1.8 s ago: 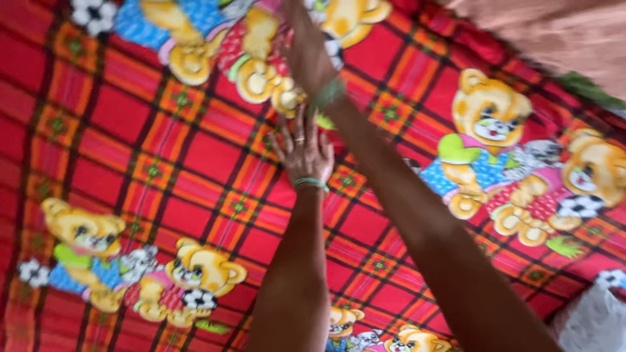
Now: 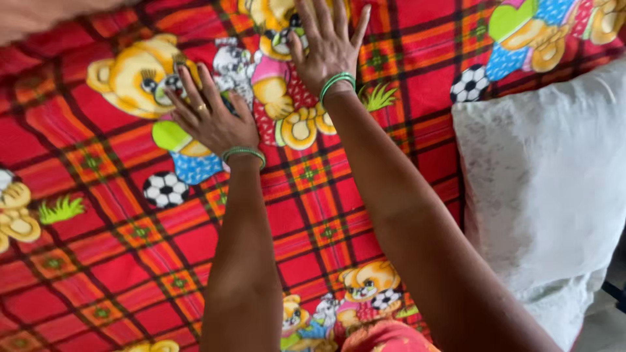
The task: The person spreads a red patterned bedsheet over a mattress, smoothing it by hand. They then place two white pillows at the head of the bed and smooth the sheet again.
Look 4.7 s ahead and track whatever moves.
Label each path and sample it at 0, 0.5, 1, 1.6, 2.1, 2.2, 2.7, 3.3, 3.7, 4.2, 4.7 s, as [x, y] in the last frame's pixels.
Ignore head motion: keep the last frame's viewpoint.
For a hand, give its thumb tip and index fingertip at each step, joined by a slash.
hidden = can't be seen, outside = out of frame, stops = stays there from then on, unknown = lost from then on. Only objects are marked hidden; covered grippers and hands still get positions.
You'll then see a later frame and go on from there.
left hand: [226, 92]/[195, 67] [227, 97]/[197, 70] [221, 98]/[195, 73] [226, 96]/[194, 75] [224, 98]/[196, 71] [228, 109]/[203, 79] outside outside outside outside outside
right hand: [289, 39]/[297, 0] outside outside [207, 97]/[202, 64] [252, 101]/[254, 77] [243, 103]/[249, 76] [231, 101]/[239, 72] [182, 102]/[184, 69] outside outside outside

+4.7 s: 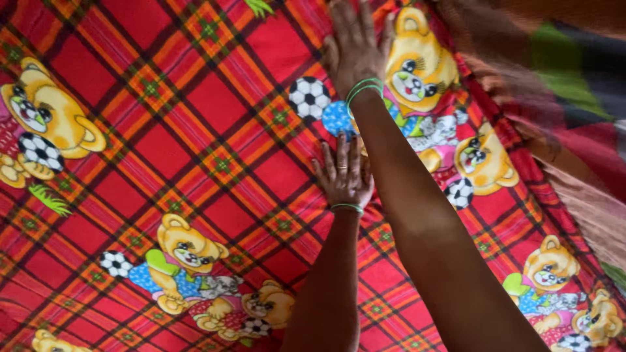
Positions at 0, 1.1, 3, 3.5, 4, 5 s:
red plaid teddy bear bedsheet: [274, 196] [274, 196] hidden hidden [247, 196] [247, 196]
left hand: [370, 163]/[355, 139] outside outside outside outside outside
right hand: [330, 40]/[335, 6] [339, 13]/outside unknown

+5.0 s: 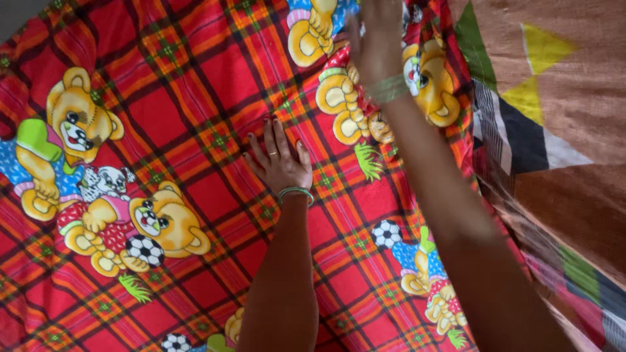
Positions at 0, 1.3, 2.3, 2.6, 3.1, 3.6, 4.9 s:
left hand: [297, 142]/[275, 122] [301, 141]/[276, 120] [103, 94]/[77, 73] [87, 96]/[70, 78] [260, 234]/[256, 211] [257, 230]/[256, 209] [258, 236]/[257, 211]

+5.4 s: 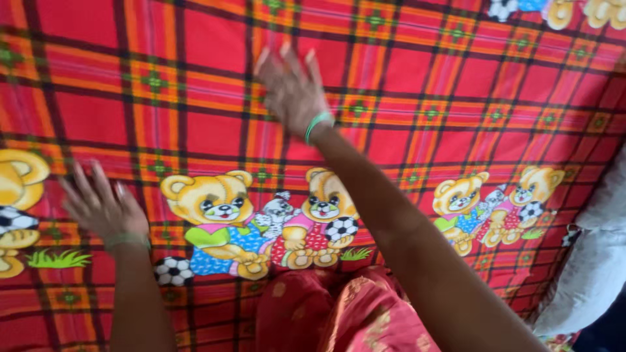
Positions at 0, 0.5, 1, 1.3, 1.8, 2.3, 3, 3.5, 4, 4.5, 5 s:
left hand: [116, 184]/[91, 161] [255, 217]/[236, 200] [377, 184]/[381, 163] [373, 184]/[376, 162] [374, 184]/[377, 163] [373, 186]/[377, 164] [353, 242]/[339, 224] [300, 338]/[278, 332] [260, 321]/[239, 311] outside outside
right hand: [264, 104]/[255, 67] [313, 211]/[296, 198] [465, 248]/[480, 248] [511, 232]/[529, 237] [499, 229]/[513, 229] [494, 242]/[505, 237] [489, 237]/[505, 233] [495, 245]/[511, 238] [427, 217]/[450, 206] outside [167, 238]/[156, 221]

